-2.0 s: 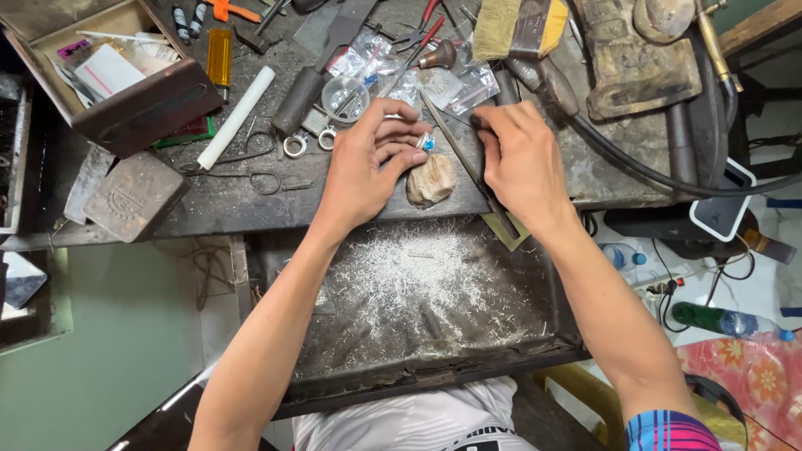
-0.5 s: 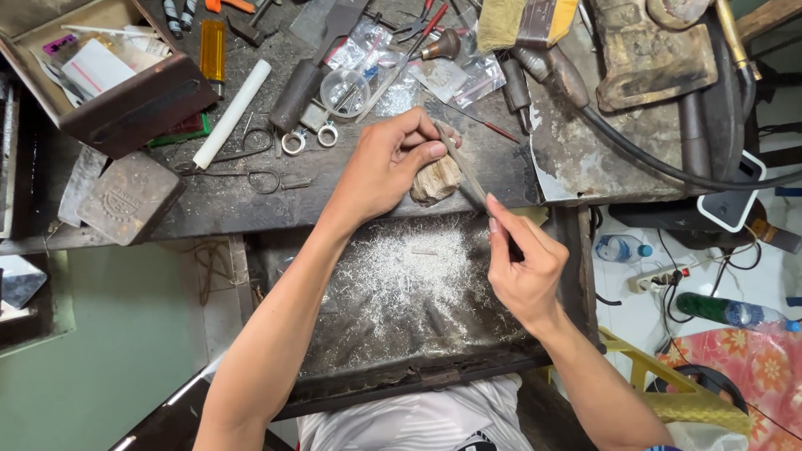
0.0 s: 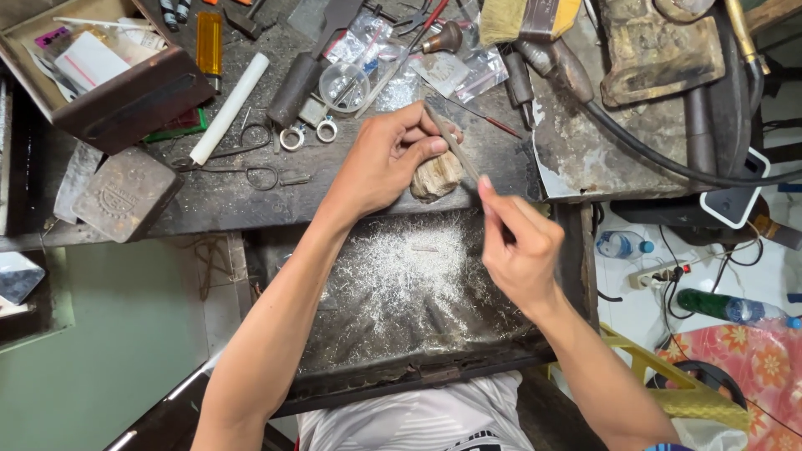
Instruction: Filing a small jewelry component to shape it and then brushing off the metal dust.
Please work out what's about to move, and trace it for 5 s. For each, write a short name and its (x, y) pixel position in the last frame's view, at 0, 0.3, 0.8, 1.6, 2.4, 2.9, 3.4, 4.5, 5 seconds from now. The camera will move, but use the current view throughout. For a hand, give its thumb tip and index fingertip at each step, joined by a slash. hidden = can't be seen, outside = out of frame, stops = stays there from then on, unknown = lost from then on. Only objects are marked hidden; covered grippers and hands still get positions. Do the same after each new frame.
long metal hand file: (465, 163) (472, 172) (470, 170) (460, 132) (476, 177) (478, 168) (469, 141) (459, 134) (442, 134)
right hand: (487, 204)/(472, 194) (495, 207)/(478, 198) (496, 208)/(480, 192) (489, 179)/(471, 165) (505, 212)/(487, 201) (510, 211)/(491, 194) (506, 190)/(486, 177) (496, 178)/(473, 164) (484, 178)/(460, 169)

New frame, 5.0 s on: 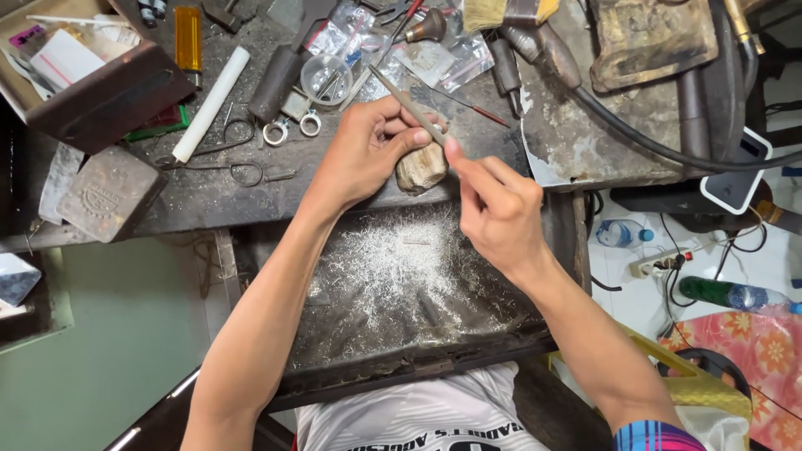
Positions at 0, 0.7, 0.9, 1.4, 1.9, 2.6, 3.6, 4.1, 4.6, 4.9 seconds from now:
long metal hand file: (426, 123) (463, 150) (454, 154) (459, 161) (464, 165) (478, 155) (478, 175) (455, 125) (463, 148) (455, 127)
silver ring with blue stone: (432, 132) (433, 130) (433, 131) (433, 131) (433, 131) (443, 134) (452, 145) stops
left hand: (431, 130)/(430, 128) (429, 134)/(426, 128) (431, 131)/(429, 131) (430, 131)/(425, 132) (430, 132)/(427, 134) (445, 157)/(451, 133) (462, 154)/(470, 139) (458, 159)/(468, 144) (462, 156)/(470, 142) (458, 161)/(466, 143)
right hand: (469, 167)/(445, 159) (497, 193)/(476, 179) (490, 197)/(469, 181) (491, 200)/(471, 185) (494, 202)/(474, 189) (505, 190)/(489, 169) (497, 211)/(482, 201) (484, 169)/(466, 162) (489, 193)/(472, 186) (482, 169)/(464, 160)

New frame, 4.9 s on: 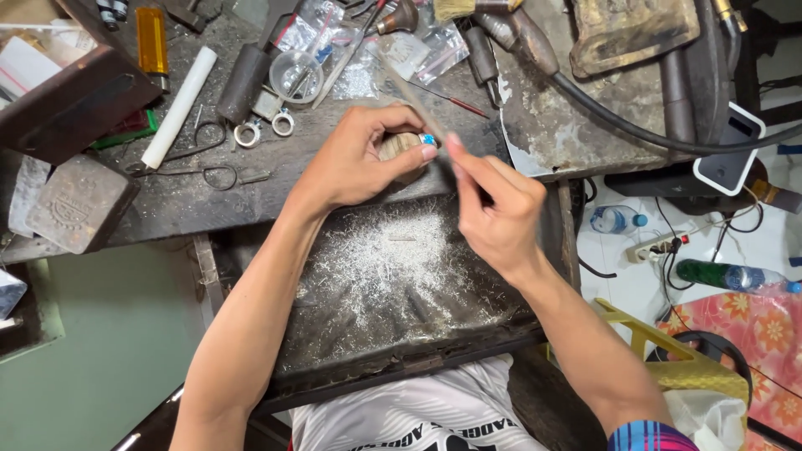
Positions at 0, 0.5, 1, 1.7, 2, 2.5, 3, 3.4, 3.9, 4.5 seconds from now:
long metal hand file: (430, 121) (430, 132) (467, 180) (471, 181) (421, 126) (452, 159) (470, 178) (420, 124) (465, 160) (447, 161)
silver ring with blue stone: (427, 140) (428, 141) (427, 142) (428, 141) (426, 143) (428, 142) (428, 139) (425, 141) (413, 124) (414, 130)
left hand: (434, 157)/(442, 138) (437, 152)/(446, 135) (435, 152)/(442, 138) (435, 151)/(442, 137) (439, 151)/(448, 135) (438, 151)/(444, 133) (433, 153)/(442, 135) (436, 152)/(445, 133) (415, 135)/(428, 113) (406, 135)/(411, 123)
right hand: (460, 164)/(441, 156) (460, 174)/(441, 167) (488, 208)/(471, 202) (494, 211)/(474, 206) (455, 168)/(435, 162) (478, 193)/(460, 191) (495, 207)/(475, 203) (456, 166)/(437, 158) (487, 196)/(475, 172) (471, 199)/(458, 174)

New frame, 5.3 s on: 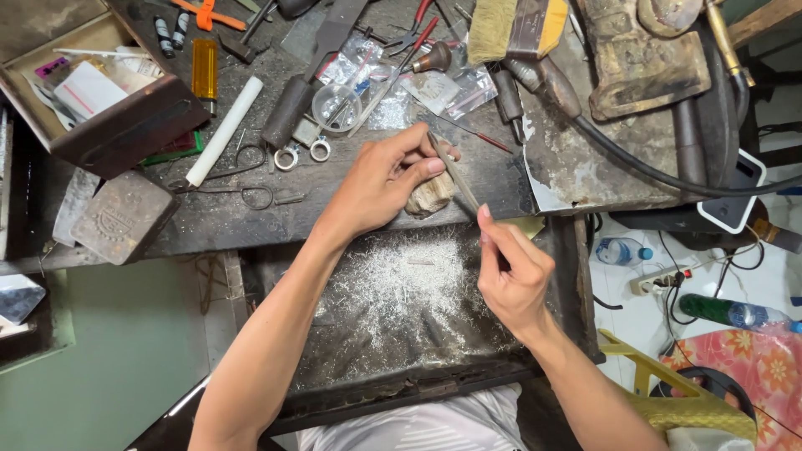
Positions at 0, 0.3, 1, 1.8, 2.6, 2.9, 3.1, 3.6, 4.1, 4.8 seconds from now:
long metal hand file: (467, 194) (450, 165) (464, 188) (440, 323) (473, 234) (475, 200) (468, 200) (469, 200) (466, 194) (454, 175)
right hand: (487, 231)/(471, 218) (479, 215)/(462, 203) (490, 231)/(469, 216) (451, 344)/(450, 348) (489, 280)/(475, 261) (489, 236)/(481, 208) (486, 238)/(473, 226) (487, 239)/(472, 228) (488, 238)/(471, 221) (480, 218)/(463, 204)

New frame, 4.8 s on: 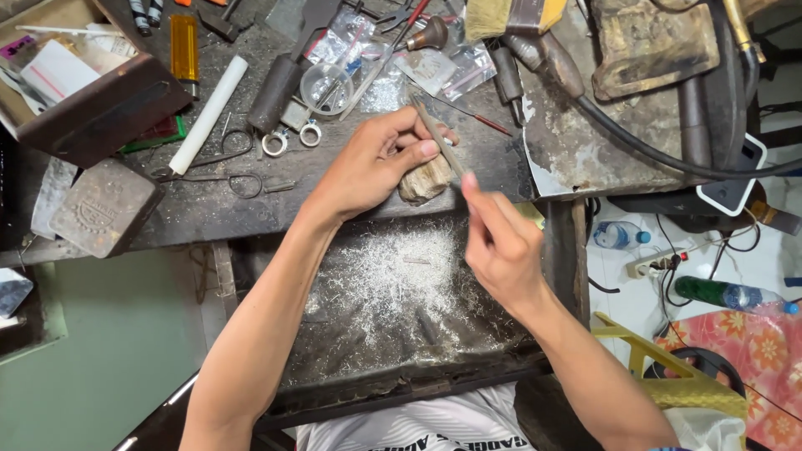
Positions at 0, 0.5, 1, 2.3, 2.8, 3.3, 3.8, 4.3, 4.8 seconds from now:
long metal hand file: (451, 159) (463, 179) (466, 184) (460, 161) (475, 180) (452, 130) (444, 132) (464, 164) (478, 192)
left hand: (437, 144)/(434, 154) (437, 148)/(435, 151) (427, 147)/(426, 152) (453, 158)/(462, 146) (454, 162)/(456, 147) (458, 163)/(464, 146) stops
right hand: (478, 204)/(460, 190) (483, 220)/(467, 205) (484, 226)/(468, 213) (481, 208)/(465, 192) (494, 223)/(482, 200) (478, 182)/(462, 159) (471, 182)/(450, 166) (488, 214)/(472, 195) (496, 228)/(481, 211)

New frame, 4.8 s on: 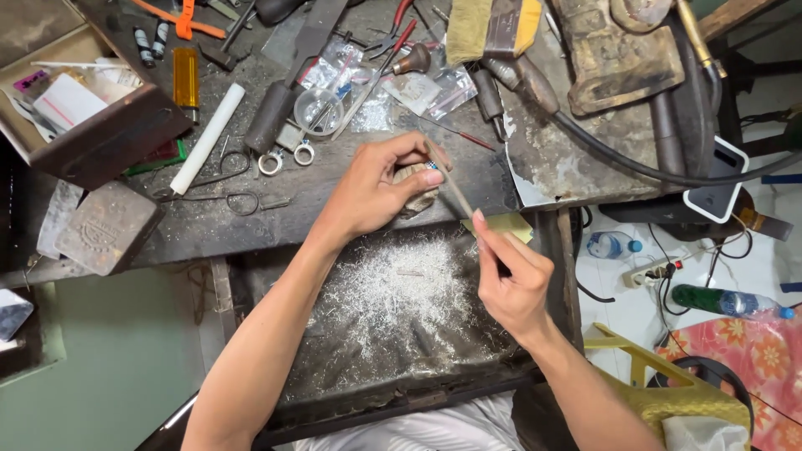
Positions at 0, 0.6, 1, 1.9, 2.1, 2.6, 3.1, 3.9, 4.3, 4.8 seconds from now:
long metal hand file: (464, 203) (462, 196) (443, 153) (457, 196) (451, 204) (445, 175) (444, 166) (442, 153) (438, 143) (438, 150)
right hand: (482, 237)/(466, 220) (485, 234)/(470, 215) (467, 204)/(454, 184) (466, 245)/(466, 201) (458, 250)/(458, 207) (448, 227)/(443, 191) (444, 222)/(436, 193) (450, 209)/(439, 181) (453, 198)/(438, 173) (460, 198)/(443, 172)

